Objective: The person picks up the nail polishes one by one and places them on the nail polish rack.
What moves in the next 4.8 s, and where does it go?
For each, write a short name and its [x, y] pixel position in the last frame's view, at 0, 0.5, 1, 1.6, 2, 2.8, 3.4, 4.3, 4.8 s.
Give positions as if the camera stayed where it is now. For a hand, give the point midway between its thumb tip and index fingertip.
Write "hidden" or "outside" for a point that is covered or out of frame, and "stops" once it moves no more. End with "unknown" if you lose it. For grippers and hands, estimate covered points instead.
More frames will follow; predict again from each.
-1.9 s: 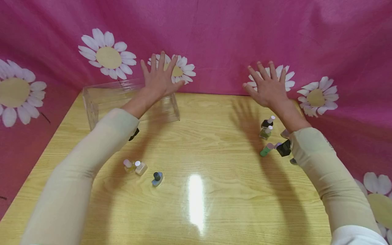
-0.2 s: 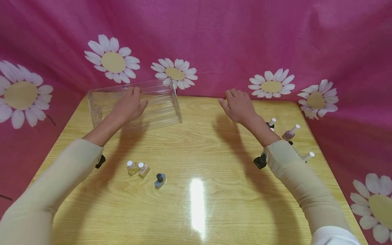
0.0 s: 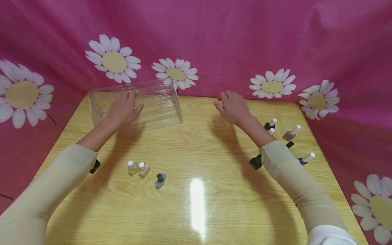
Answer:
clear acrylic nail polish rack: [135, 107] [135, 107] [135, 107] [135, 107] [135, 107] [135, 107] [138, 109] [166, 105] [185, 104]
left hand: [144, 102] [129, 115] [109, 122] [100, 128] [103, 129] [105, 130] [106, 128] [130, 121] [147, 118]
right hand: [219, 104] [205, 110] [195, 113] [186, 114] [183, 114] [184, 112] [187, 113] [212, 116] [228, 118]

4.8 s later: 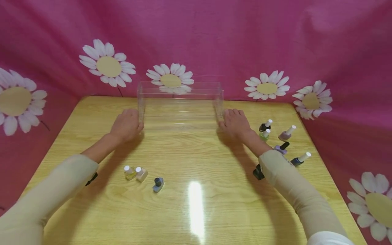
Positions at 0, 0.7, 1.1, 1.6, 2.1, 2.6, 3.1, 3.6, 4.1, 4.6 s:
clear acrylic nail polish rack: [181, 107] [194, 110] [198, 111] stops
green nail polish with white cap: [264, 153] [264, 153] [264, 153] [264, 153] [264, 153] [264, 153] [264, 153] [266, 152] [261, 142] [241, 121]
left hand: [143, 121] [158, 123] [162, 123] stops
right hand: [224, 120] [237, 124] [240, 126] [240, 126] [243, 118] [260, 126] [273, 146] [266, 149] [260, 140] [240, 121]

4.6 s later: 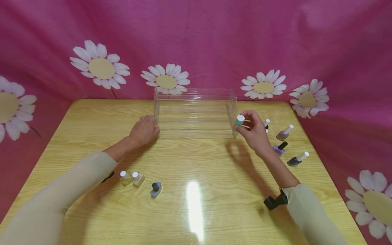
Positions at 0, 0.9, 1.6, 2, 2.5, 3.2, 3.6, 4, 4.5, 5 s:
green nail polish with white cap: [239, 122] [191, 95] [172, 85] [168, 85] [168, 87] [168, 90] stops
right hand: [238, 121] [193, 95] [175, 86] [171, 85] [170, 87] [170, 88] [187, 89] [202, 105] [238, 120] [272, 133]

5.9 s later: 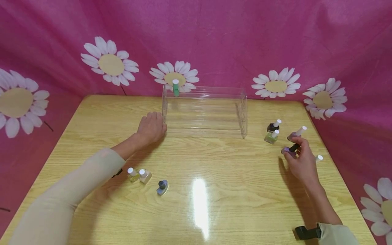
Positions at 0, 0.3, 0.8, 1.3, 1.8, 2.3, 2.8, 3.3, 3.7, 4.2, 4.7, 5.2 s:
purple nail polish with black cap: [289, 151] [286, 154] [282, 155] [277, 148] [263, 136] [244, 117] [224, 100] [213, 86] [206, 83] [202, 86] stops
right hand: [286, 144] [284, 147] [280, 151] [275, 146] [261, 134] [243, 115] [226, 99] [214, 87] [207, 84] [203, 87] [205, 89] [211, 87]

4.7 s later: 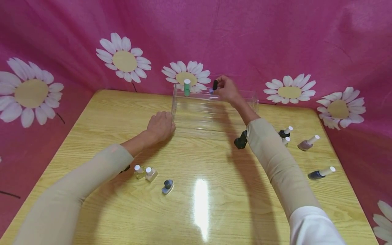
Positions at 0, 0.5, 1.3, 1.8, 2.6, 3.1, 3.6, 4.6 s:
pale olive nail polish with white cap: [285, 142] [285, 142] [285, 142] [285, 142] [283, 144] [283, 143] [278, 129] [254, 90]
right hand: [216, 91] [222, 88] [269, 93] [287, 116] [282, 138] [283, 140] [277, 126] [255, 89]

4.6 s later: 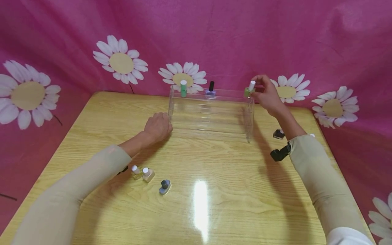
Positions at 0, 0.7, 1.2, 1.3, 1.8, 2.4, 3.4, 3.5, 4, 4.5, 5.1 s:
pale olive nail polish with white cap: [249, 90] [240, 92] stops
black nail polish with white cap: [279, 134] [279, 134] [279, 134] [279, 134] [279, 134] [279, 134] [280, 132] [281, 132] [280, 128] [268, 117] [234, 104]
right hand: [251, 89] [242, 92] [242, 92] [242, 91] [258, 91] [282, 110] [280, 129] [280, 129] [279, 127] [267, 115] [235, 102]

